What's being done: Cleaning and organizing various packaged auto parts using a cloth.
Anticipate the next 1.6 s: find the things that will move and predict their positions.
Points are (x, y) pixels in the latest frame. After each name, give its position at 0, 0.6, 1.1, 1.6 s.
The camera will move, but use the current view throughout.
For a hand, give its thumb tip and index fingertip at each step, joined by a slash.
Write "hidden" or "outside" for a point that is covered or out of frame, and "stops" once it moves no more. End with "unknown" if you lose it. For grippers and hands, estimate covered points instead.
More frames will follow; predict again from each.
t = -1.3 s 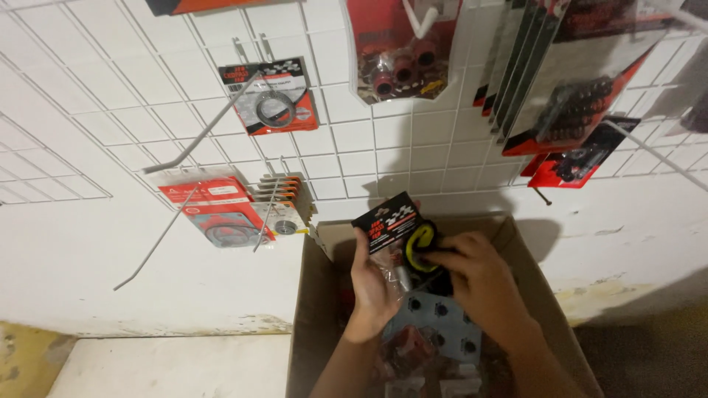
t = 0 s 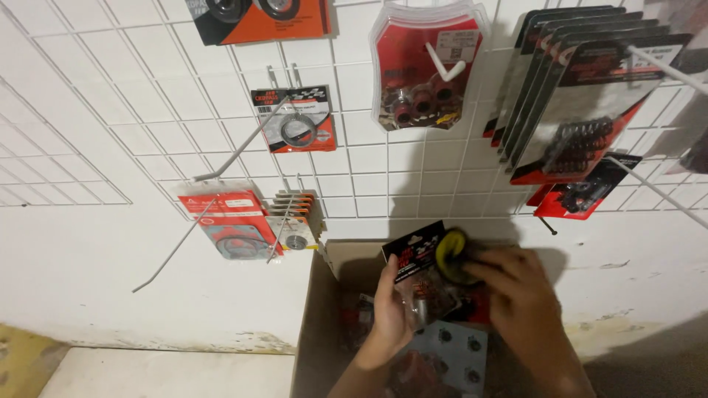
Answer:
clear auto part packet with black header card: (423, 274) (433, 275) (442, 287) (416, 271)
black and yellow cloth: (452, 256) (413, 252) (439, 262) (420, 280)
left hand: (391, 259)/(428, 244) (387, 269)/(416, 245) (404, 267)/(437, 255) (404, 257)/(413, 226)
right hand: (491, 293)/(466, 268) (454, 302)/(428, 276) (471, 296)/(451, 275) (453, 318)/(427, 295)

